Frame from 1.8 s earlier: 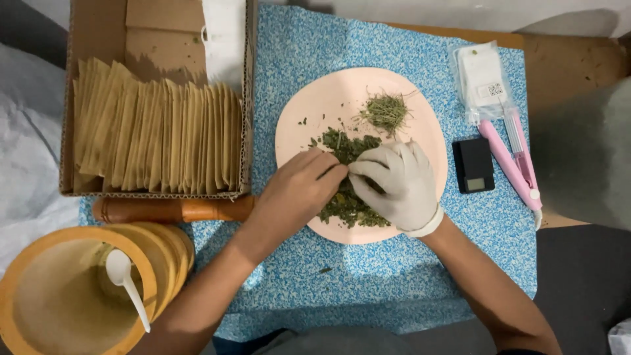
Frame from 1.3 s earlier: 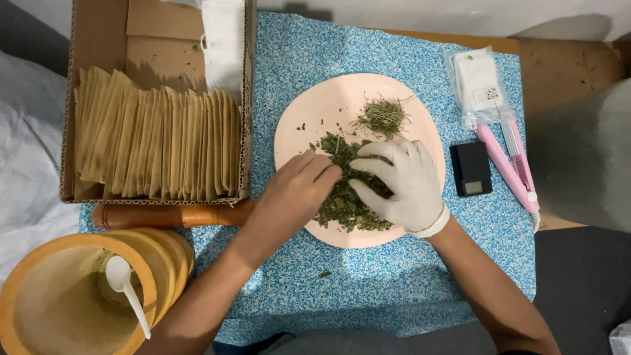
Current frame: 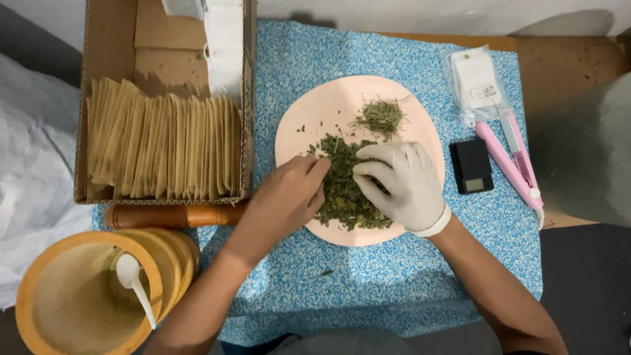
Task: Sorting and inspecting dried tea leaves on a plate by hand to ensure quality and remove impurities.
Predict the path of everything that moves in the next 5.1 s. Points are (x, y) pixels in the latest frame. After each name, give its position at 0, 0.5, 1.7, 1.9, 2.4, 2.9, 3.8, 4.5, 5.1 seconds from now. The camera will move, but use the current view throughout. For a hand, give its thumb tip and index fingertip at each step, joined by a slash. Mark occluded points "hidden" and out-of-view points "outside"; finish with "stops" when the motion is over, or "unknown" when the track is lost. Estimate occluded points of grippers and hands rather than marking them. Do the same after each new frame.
left hand: (315, 187)/(326, 172) (313, 194)/(331, 166) (338, 188)/(335, 183) (337, 187)/(335, 183) (342, 188)/(338, 185) (332, 187)/(330, 180) (343, 183)/(339, 185) (337, 179)/(337, 179) (334, 178)/(340, 176)
right hand: (354, 172)/(355, 170) (356, 170)/(356, 170) (351, 176)/(348, 174) (351, 176)/(347, 173) (351, 177)/(349, 179) (357, 176)/(357, 176) (355, 177)/(356, 176) (354, 178)/(354, 179) (350, 179)/(351, 182)

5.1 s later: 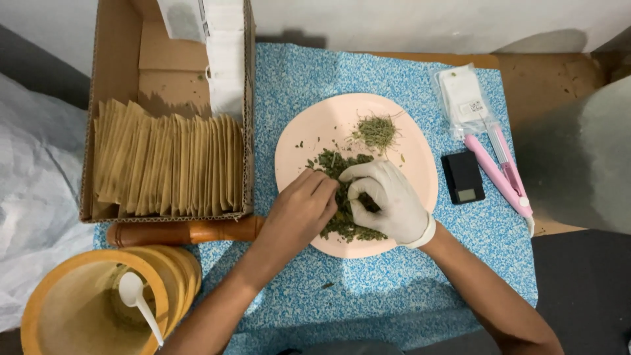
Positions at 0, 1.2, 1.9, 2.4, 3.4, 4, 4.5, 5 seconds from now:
pile of dried green tea leaves: (343, 198) (345, 195) (345, 195) (345, 195) (362, 194) (365, 194) (358, 195) (356, 193)
left hand: (332, 192)/(338, 190) (321, 181)/(327, 179) (337, 192)/(338, 198) (326, 179)/(323, 180) (351, 191)/(358, 187) (357, 192)/(359, 189) (355, 196)/(361, 195) (358, 200)/(361, 198)
right hand: (348, 193)/(348, 195) (354, 189)/(354, 187) (390, 127)/(394, 130) (373, 157)/(373, 156) (378, 197)/(381, 193) (381, 193)/(386, 191) (368, 197)/(372, 196) (364, 195)/(370, 194)

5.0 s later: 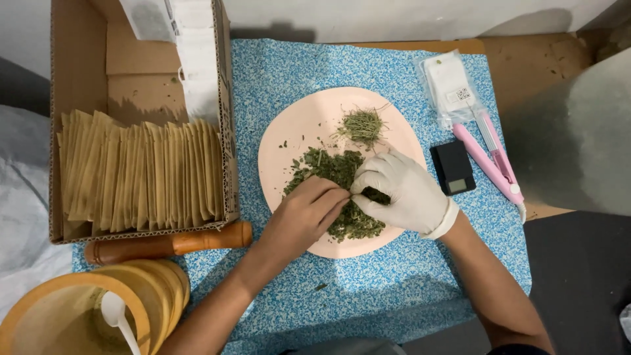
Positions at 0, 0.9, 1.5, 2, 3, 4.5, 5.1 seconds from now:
left hand: (346, 199)/(349, 198) (338, 194)/(341, 193) (340, 195)/(340, 179) (342, 197)/(339, 182) (326, 186)/(336, 174) (346, 209)/(345, 206) (338, 199)/(343, 194)
right hand: (352, 193)/(358, 191) (367, 156)/(366, 156) (358, 178)/(349, 177) (345, 191)/(343, 187) (366, 166)/(366, 165) (359, 187)/(355, 182) (351, 200)/(355, 196)

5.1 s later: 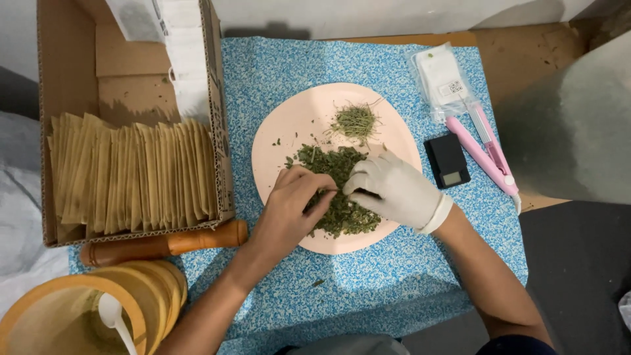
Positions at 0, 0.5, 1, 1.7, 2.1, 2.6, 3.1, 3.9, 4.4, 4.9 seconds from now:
pile of dried green tea leaves: (338, 191) (336, 190) (335, 191) (336, 190) (335, 191) (334, 191) (346, 191) (352, 190) (344, 190) (328, 191)
left hand: (332, 195)/(337, 190) (332, 205)/(326, 203) (330, 212)/(324, 203) (332, 209)/(327, 205) (332, 200)/(325, 202) (330, 196)/(321, 197) (330, 191)/(324, 191) (340, 198)/(347, 173) (320, 200)/(335, 182) (315, 191)/(315, 176)
right hand: (345, 196)/(350, 191) (339, 204)/(345, 194) (342, 197)/(343, 186) (341, 197)/(349, 194) (339, 198)/(346, 196) (336, 193)/(341, 188) (366, 117)/(370, 110) (373, 199)/(369, 175) (370, 172)/(359, 171) (337, 190)/(332, 177)

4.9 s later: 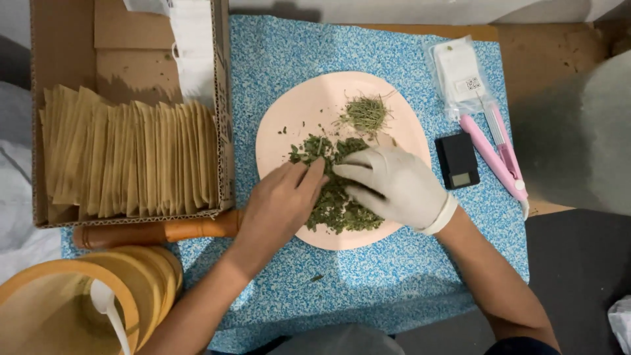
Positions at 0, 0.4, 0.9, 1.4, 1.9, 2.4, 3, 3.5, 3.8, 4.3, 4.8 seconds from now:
pile of dried green tea leaves: (335, 185) (334, 183) (330, 187) (330, 184) (330, 188) (333, 190) (344, 190) (352, 191) stops
left hand: (321, 185)/(322, 169) (283, 163)/(295, 146) (292, 179)/(296, 168) (290, 173)/(297, 163) (294, 174)/(303, 168) (297, 174)/(313, 161) (329, 201)/(340, 171) (344, 210)/(351, 184) (347, 209)/(347, 187) (349, 211)/(343, 186) (350, 214)/(340, 189)
right hand: (344, 185)/(339, 170) (323, 197)/(313, 193) (320, 200)/(312, 192) (314, 199)/(316, 198) (348, 180)/(328, 174) (354, 176)/(328, 173) (382, 177)/(346, 169) (380, 154)/(363, 156) (385, 146)/(357, 134) (382, 157)/(369, 157) (359, 177)/(361, 167)

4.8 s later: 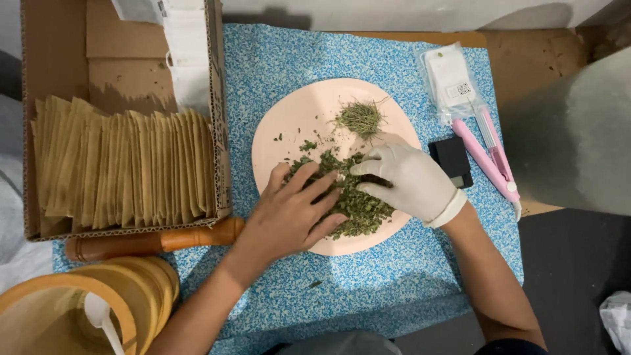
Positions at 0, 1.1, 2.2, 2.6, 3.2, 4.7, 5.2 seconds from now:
left hand: (347, 220)/(336, 194) (326, 192)/(331, 189) (322, 186)/(319, 186) (327, 191)/(323, 182) (352, 220)/(347, 189) (352, 228)/(336, 204) (352, 228)/(339, 201)
right hand: (354, 182)/(355, 172) (336, 186)/(339, 179) (348, 168)/(347, 167) (378, 120)/(381, 122) (377, 153)/(385, 150) (372, 178)/(369, 172) (371, 184)/(368, 173)

